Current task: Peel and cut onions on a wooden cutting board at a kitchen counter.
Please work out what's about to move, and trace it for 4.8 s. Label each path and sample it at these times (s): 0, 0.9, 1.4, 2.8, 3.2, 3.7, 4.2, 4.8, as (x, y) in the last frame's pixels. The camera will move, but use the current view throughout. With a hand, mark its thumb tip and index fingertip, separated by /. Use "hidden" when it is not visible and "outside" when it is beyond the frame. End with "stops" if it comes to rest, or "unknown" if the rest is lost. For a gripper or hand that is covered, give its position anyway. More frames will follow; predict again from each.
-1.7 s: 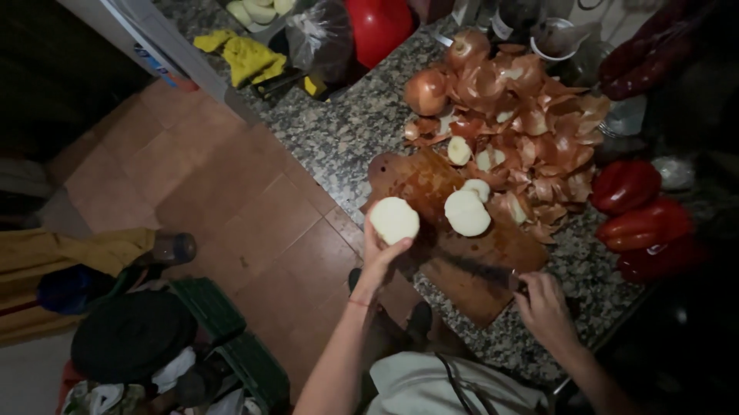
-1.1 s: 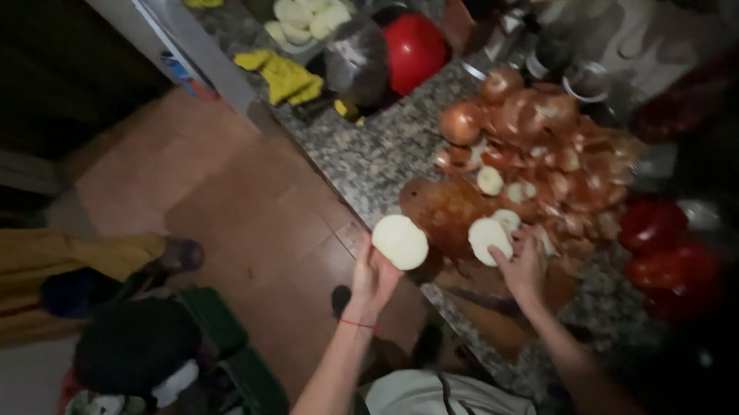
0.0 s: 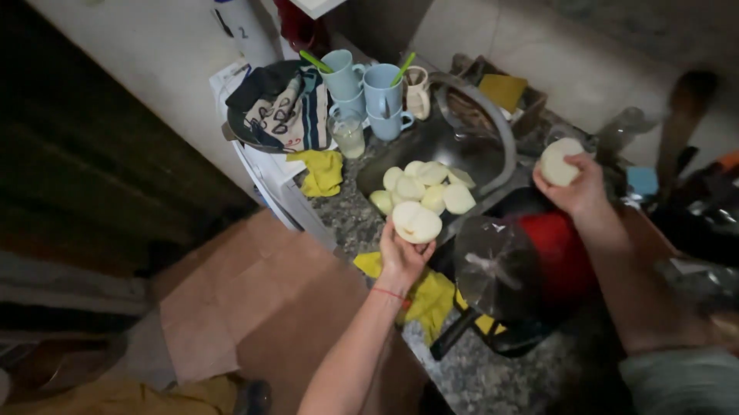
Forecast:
peeled onion half: (416, 221) (401, 105) (365, 139) (351, 177) (347, 177) (345, 177) (348, 166) (340, 178)
peeled onion half: (561, 161) (412, 109) (378, 135) (358, 161) (353, 169) stops
left hand: (388, 215)/(414, 209) (406, 95)/(403, 96) (373, 126)/(371, 132) (342, 158)/(357, 165) (338, 158)/(353, 165) (340, 158)/(354, 164) (354, 159)/(355, 162) (330, 165)/(342, 176)
right hand: (568, 158)/(562, 147) (416, 94)/(414, 87) (379, 122)/(376, 124) (352, 155)/(352, 155) (353, 164)/(351, 168) (350, 161)/(350, 165) (354, 165)/(354, 165) (355, 169)/(360, 167)

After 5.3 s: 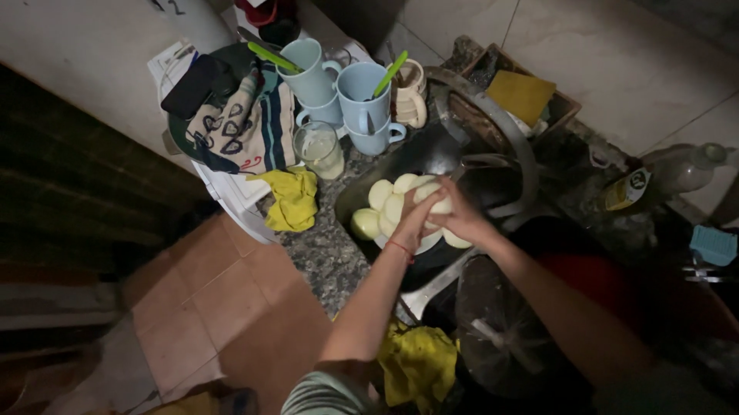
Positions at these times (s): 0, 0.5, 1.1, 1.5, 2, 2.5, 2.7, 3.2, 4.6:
peeled onion half: (427, 198) (424, 227) hidden hidden hidden hidden hidden hidden hidden
large brown onion: hidden hidden hidden (658, 382) (658, 382) (658, 382) (628, 387) outside outside
left hand: (439, 190)/(426, 186) (436, 258)/(431, 208) (424, 233)/(423, 220) (448, 324)/(450, 273) outside/(630, 396) outside/(647, 378) outside/(627, 360) outside outside
right hand: (428, 215)/(439, 177) (548, 175)/(550, 164) (543, 241)/(560, 201) (561, 396)/(556, 377) outside outside outside outside outside

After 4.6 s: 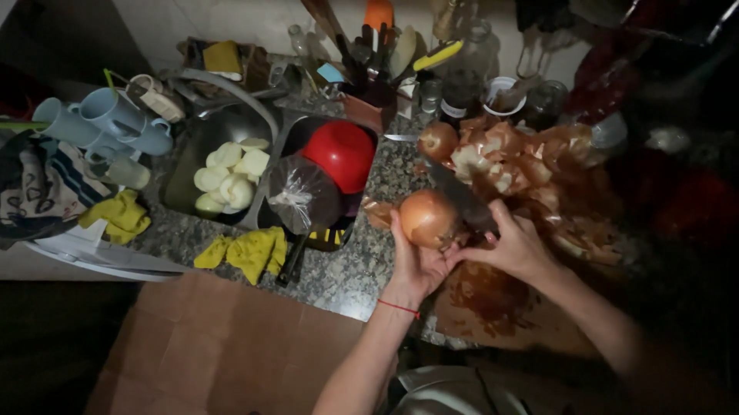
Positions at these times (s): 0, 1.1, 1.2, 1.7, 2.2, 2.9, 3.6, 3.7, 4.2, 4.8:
large kitchen knife: (465, 202) (457, 199) (452, 192) (467, 190) (485, 172) (437, 189) (439, 166) (443, 163) (401, 252) (416, 220)
large brown onion: (428, 218) (433, 221) (430, 219) (433, 222) (456, 214) (428, 229) (423, 207) (427, 209) (403, 213) (406, 207)
left hand: (388, 211)/(449, 212) (403, 208)/(443, 206) (402, 210)/(441, 207) (403, 217)/(437, 205) (366, 222)/(394, 217) (438, 270)/(426, 198) (448, 233)/(404, 179) (456, 239)/(406, 180) (383, 206)/(407, 194) (363, 206)/(403, 192)
right hand: (459, 257)/(480, 213) (458, 249)/(492, 208) (456, 245)/(487, 212) (450, 234)/(468, 217) (487, 210)/(487, 212) (461, 260)/(472, 189) (450, 208)/(449, 196) (452, 200)/(454, 193) (419, 254)/(431, 237) (461, 175)/(472, 152)

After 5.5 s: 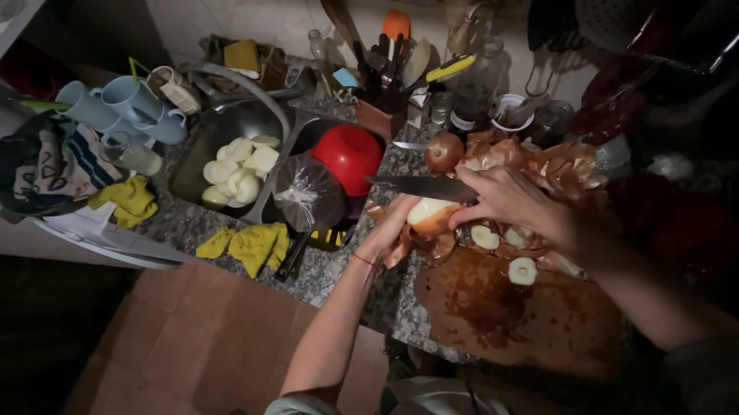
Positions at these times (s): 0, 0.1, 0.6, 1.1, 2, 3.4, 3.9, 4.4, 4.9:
large kitchen knife: (436, 188) (436, 190) (437, 186) (434, 197) (442, 177) (455, 156) (422, 188) (423, 241) (458, 149)
large brown onion: (432, 212) (432, 211) (429, 210) (427, 206) (433, 204) (405, 183) (423, 198) (407, 179) (399, 179)
left hand: (416, 193)/(424, 187) (417, 189)/(432, 188) (413, 189)/(422, 189) (422, 182)/(430, 179) (419, 181)/(433, 173) (372, 165)/(402, 166) (406, 172)/(416, 170) (375, 162)/(413, 176) (369, 168)/(402, 170)
right hand: (455, 225)/(469, 188) (454, 225)/(469, 190) (451, 216)/(465, 191) (451, 217)/(472, 196) (445, 206)/(454, 182) (466, 186)/(472, 168) (449, 198)/(463, 180) (451, 247)/(459, 236) (477, 183)/(479, 157)

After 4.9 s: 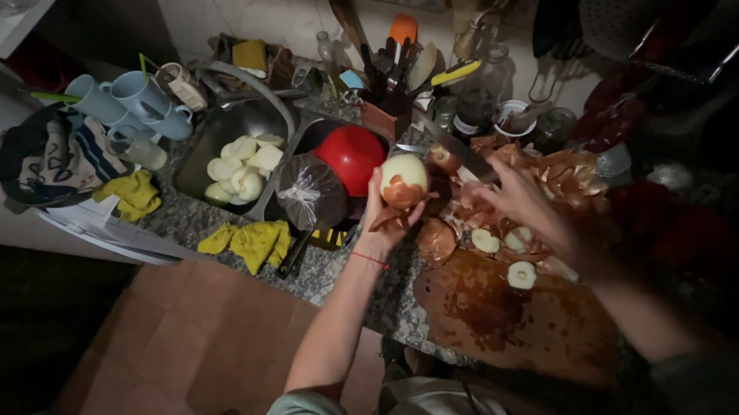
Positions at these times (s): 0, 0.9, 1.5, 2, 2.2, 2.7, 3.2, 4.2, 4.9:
large kitchen knife: (462, 153) (439, 181) (437, 185) (455, 189) (457, 147) (419, 204) (471, 140) (448, 164) (475, 144)
large brown onion: (403, 181) (432, 184) (431, 185) (405, 180) (419, 186) (426, 186) (417, 185) (424, 189) (421, 195)
left hand: (373, 169)/(405, 172) (404, 180)/(434, 190) (404, 172)/(437, 177) (382, 170)/(406, 167) (395, 171)/(420, 171) (406, 166)/(434, 176) (390, 169)/(423, 173) (405, 195)/(424, 179) (389, 188)/(422, 184)
right hand: (479, 188)/(481, 162) (446, 203)/(454, 188) (447, 202)/(457, 192) (459, 221)/(473, 209) (457, 197)/(484, 144) (450, 202)/(454, 190) (465, 190)/(487, 140) (456, 192)/(457, 175) (468, 200)/(487, 152)

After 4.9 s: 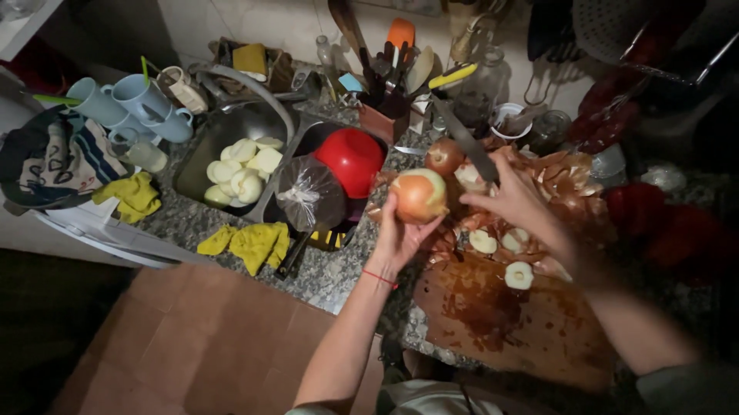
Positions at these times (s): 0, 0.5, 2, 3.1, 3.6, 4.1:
large kitchen knife: (471, 145) (452, 156) (451, 180) (478, 173) (506, 193) (484, 172)
large brown onion: (418, 196) (424, 191) (426, 196) (451, 207) (486, 211) (455, 218)
left hand: (387, 189)/(419, 185) (421, 211)/(414, 183) (438, 221)/(412, 166) (439, 209)/(441, 188) (445, 187)/(413, 179) (434, 216)/(460, 205)
right hand: (464, 200)/(483, 153) (443, 201)/(461, 178) (464, 208)/(463, 186) (468, 203)/(472, 175) (528, 198)/(490, 205) (480, 227)/(479, 180)

